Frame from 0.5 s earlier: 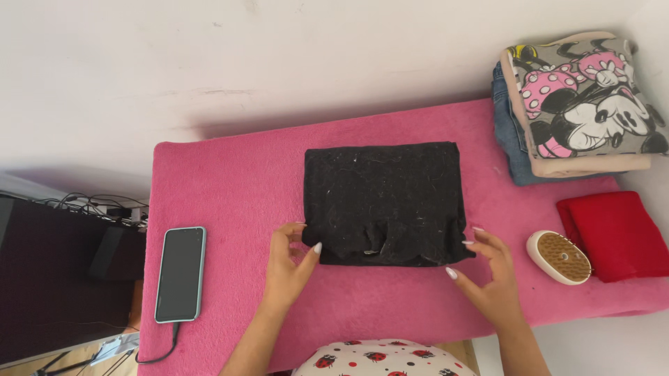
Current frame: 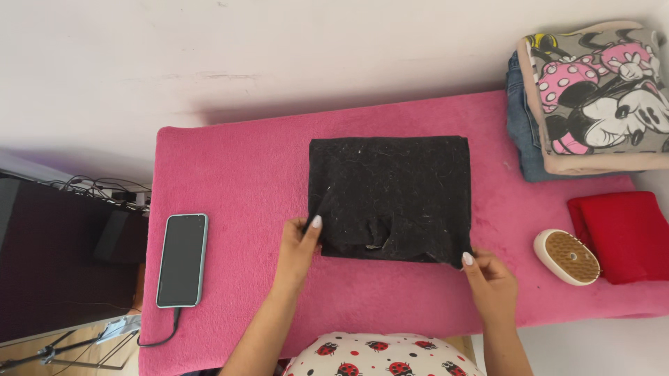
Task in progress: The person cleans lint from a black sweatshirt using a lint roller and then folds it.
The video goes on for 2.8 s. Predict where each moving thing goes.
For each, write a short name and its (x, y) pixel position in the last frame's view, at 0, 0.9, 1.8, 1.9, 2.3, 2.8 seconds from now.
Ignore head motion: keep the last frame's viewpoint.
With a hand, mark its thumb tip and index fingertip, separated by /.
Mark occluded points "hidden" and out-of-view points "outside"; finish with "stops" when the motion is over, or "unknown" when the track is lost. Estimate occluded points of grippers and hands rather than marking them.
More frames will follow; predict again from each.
left hand: (317, 221)/(310, 221) (322, 227)/(318, 224) (350, 212)/(344, 197) (348, 212)/(345, 200) (338, 208)/(350, 203) (340, 208)/(351, 202)
right hand: (467, 258)/(467, 267) (485, 252)/(484, 241) (492, 209)/(485, 202) (502, 246)/(493, 239) outside (626, 304)/(636, 295)

